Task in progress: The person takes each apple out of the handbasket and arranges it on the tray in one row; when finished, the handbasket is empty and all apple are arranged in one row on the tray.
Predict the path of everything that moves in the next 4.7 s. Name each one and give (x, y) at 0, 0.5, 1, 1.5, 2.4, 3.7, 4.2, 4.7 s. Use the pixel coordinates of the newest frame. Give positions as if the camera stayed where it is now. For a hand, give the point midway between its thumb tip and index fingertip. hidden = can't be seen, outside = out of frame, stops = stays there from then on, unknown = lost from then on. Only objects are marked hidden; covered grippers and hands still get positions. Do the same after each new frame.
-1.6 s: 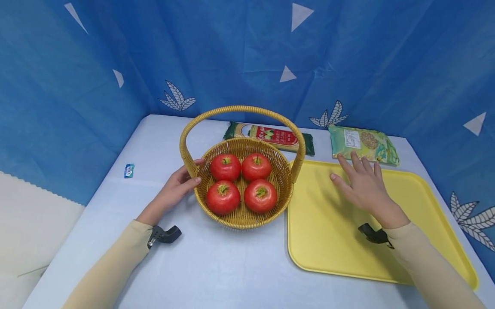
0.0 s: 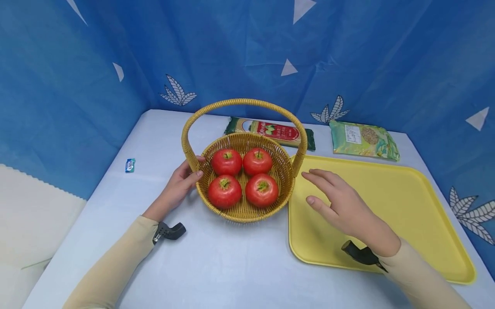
red apple: (261, 191) (261, 191) (261, 191) (259, 191) (257, 198) (258, 197) (258, 196) (273, 191)
right hand: (304, 187) (272, 195) (257, 187) (257, 190) (253, 208) (249, 204) (250, 201) (267, 195)

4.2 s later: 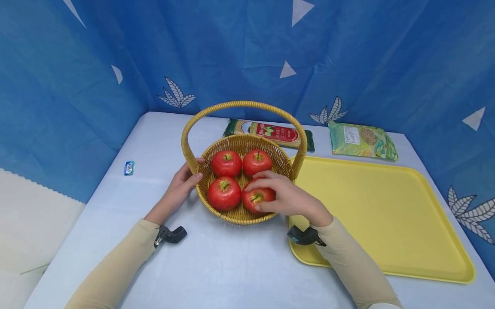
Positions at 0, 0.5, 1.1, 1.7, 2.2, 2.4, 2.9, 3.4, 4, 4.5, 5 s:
red apple: (258, 197) (273, 193) (311, 197) (324, 177) (322, 171) (319, 169) (313, 169) stops
right hand: (250, 202) (268, 197) (308, 198) (323, 170) (321, 162) (319, 159) (315, 159) (315, 158) (315, 162) stops

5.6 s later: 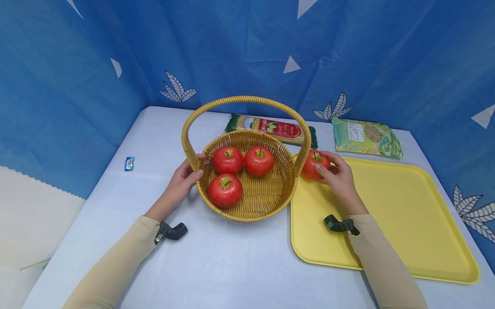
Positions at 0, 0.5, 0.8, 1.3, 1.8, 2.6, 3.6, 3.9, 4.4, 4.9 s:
right hand: (319, 158) (324, 156) (326, 156) (342, 146) (321, 158) (241, 181) (221, 185) (221, 187) (225, 187) (221, 191)

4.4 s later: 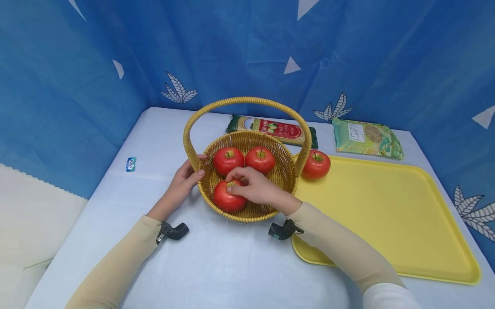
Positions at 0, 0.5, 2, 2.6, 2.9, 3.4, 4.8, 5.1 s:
red apple: (230, 197) (231, 197) (242, 191) (276, 189) (296, 194) (330, 186) (356, 167) (354, 167)
right hand: (226, 187) (222, 192) (232, 186) (271, 184) (291, 189) (330, 179) (361, 156) (358, 156)

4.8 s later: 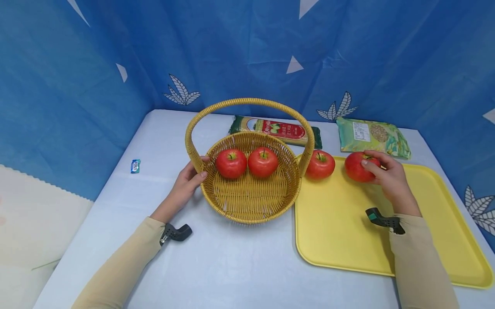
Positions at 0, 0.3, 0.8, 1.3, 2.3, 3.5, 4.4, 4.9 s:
right hand: (366, 156) (363, 156) (356, 157) (355, 164) (356, 163) (377, 154) (355, 166) (307, 179)

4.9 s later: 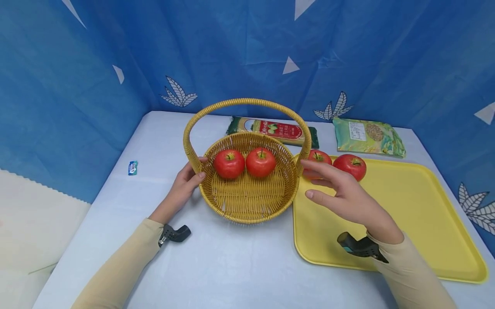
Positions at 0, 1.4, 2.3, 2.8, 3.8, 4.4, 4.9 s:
red apple: (261, 162) (259, 163) (255, 178) (252, 183) (252, 183) (252, 182) (262, 182)
right hand: (304, 178) (259, 160) (249, 173) (245, 184) (244, 183) (245, 181) (254, 181)

